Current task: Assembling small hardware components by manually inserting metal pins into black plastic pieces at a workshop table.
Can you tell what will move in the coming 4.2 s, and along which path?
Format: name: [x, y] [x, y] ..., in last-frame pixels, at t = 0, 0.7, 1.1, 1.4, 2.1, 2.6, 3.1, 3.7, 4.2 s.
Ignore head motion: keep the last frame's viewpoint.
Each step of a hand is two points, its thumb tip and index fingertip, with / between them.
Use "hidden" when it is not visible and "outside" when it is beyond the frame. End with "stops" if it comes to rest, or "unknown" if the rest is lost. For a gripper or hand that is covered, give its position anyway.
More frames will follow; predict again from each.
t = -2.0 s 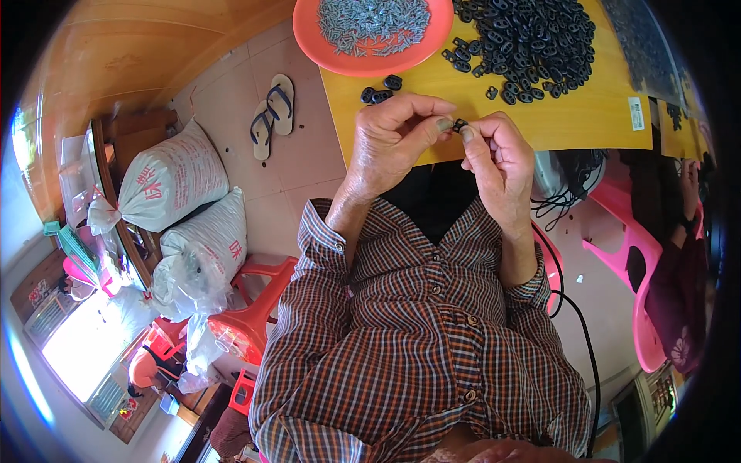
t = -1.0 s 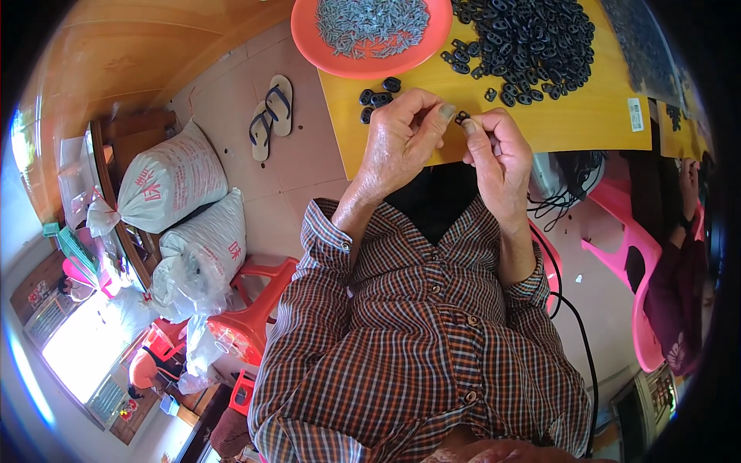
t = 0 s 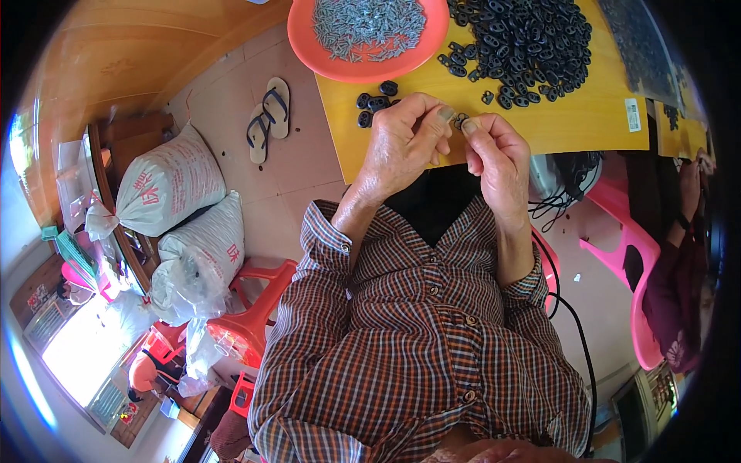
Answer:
small black plastic insert: [460, 120] [460, 123] [461, 125] [462, 124] [487, 121] [494, 120] [515, 117] [508, 117] [503, 116]
black oval plastic housing: [457, 71] [457, 71] [457, 71] [457, 71] [457, 71] [452, 66] [486, 90] [485, 101] [487, 101]
left hand: [446, 112]/[448, 118] [448, 116]/[449, 122] [449, 117]/[451, 124] [452, 120]/[450, 125] [457, 95]/[456, 88] [453, 89]/[450, 81] [477, 96]/[484, 82] [479, 113]/[489, 85] [473, 105]/[484, 92]
right hand: [471, 124]/[465, 136] [473, 126]/[467, 136] [473, 130]/[468, 140] [471, 130]/[466, 139] [493, 127]/[488, 136] [501, 127]/[495, 133] [524, 124]/[516, 132] [518, 121]/[509, 126] [512, 121]/[505, 126]

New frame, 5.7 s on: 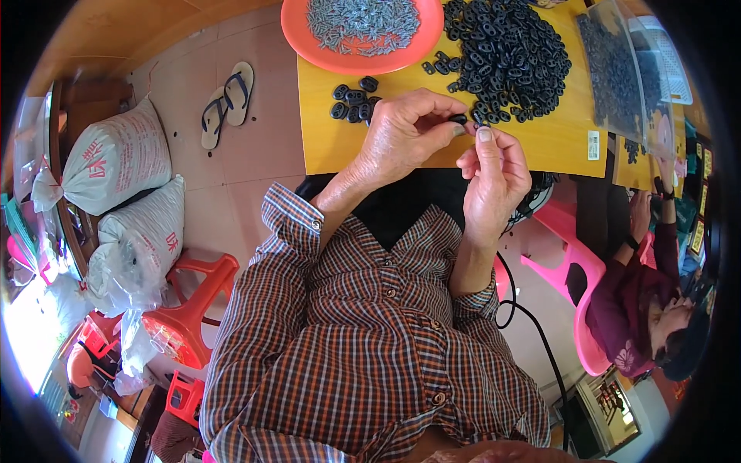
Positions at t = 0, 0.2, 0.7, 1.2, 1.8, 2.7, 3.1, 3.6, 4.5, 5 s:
small black plastic insert: [480, 126] [481, 126] [472, 131] [472, 129] [475, 126] [468, 127] [466, 127] [465, 128] [457, 133] [453, 136]
black oval plastic housing: [457, 119] [457, 122] [455, 115] [455, 115] [461, 121] [454, 114] [454, 118] [452, 121] [450, 126] [447, 131]
right hand: [489, 131]/[480, 131] [490, 131]/[481, 132] [480, 138]/[473, 139] [481, 136]/[474, 137] [481, 133]/[474, 135] [474, 134]/[467, 140] [472, 133]/[467, 140] [471, 135]/[466, 141] [465, 138]/[459, 142] [458, 139]/[453, 147]

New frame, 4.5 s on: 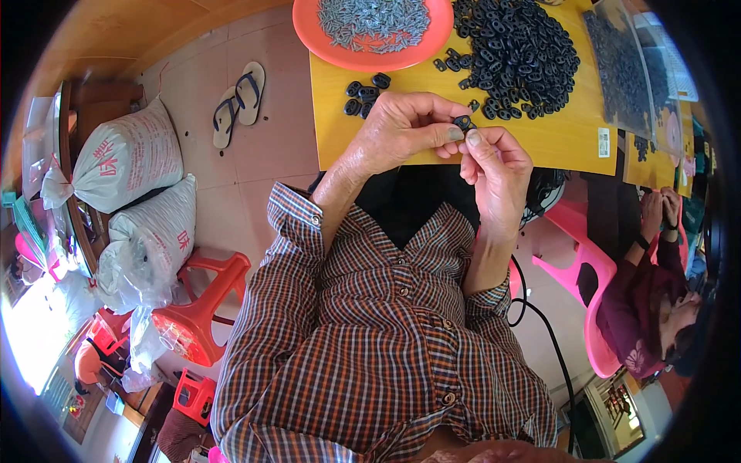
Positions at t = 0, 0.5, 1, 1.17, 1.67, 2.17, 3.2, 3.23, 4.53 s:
black oval plastic housing: [462, 123] [459, 127] [458, 138] [458, 140] [461, 137] [398, 102] [377, 104] stops
small black plastic insert: [474, 105] [474, 105] [474, 105] [474, 105] [474, 105] [474, 105] [471, 108] [471, 108] [447, 129]
left hand: [453, 130]/[465, 112] [452, 133]/[462, 118] [450, 144]/[460, 130] [451, 148]/[461, 132] [454, 144]/[465, 125] [397, 113]/[401, 95] [376, 117]/[380, 97] [377, 118]/[381, 98] [438, 133]/[434, 133]
right hand: [477, 134]/[472, 139] [471, 135]/[466, 144] [468, 141]/[463, 152] [467, 141]/[462, 153] [477, 139]/[468, 147] [454, 138]/[454, 142] [473, 117]/[480, 108] [473, 117]/[481, 108] [454, 138]/[450, 124]

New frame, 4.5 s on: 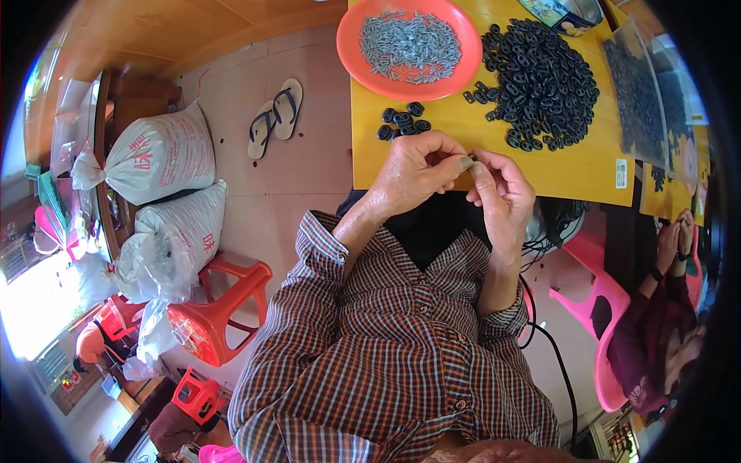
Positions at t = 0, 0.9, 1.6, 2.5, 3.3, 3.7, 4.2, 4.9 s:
small black plastic insert: [472, 157] [473, 148] [472, 138] [472, 136] [473, 138] [483, 143] stops
small metal pin: hidden hidden hidden hidden [402, 85] [463, 134] [473, 147] [473, 148]
left hand: [464, 161]/[461, 161] [409, 107]/[407, 100] [399, 96]/[390, 80] [402, 102]/[401, 92] [394, 86]/[400, 80] [452, 130]/[459, 136] [464, 142]/[466, 146] [464, 142]/[466, 145]
right hand: [479, 166]/[476, 153] [479, 156]/[476, 160] [478, 149]/[476, 152] [478, 146]/[477, 151] [479, 149]/[476, 152] [491, 152]/[482, 154] [489, 157]/[480, 159] [486, 157]/[480, 160]

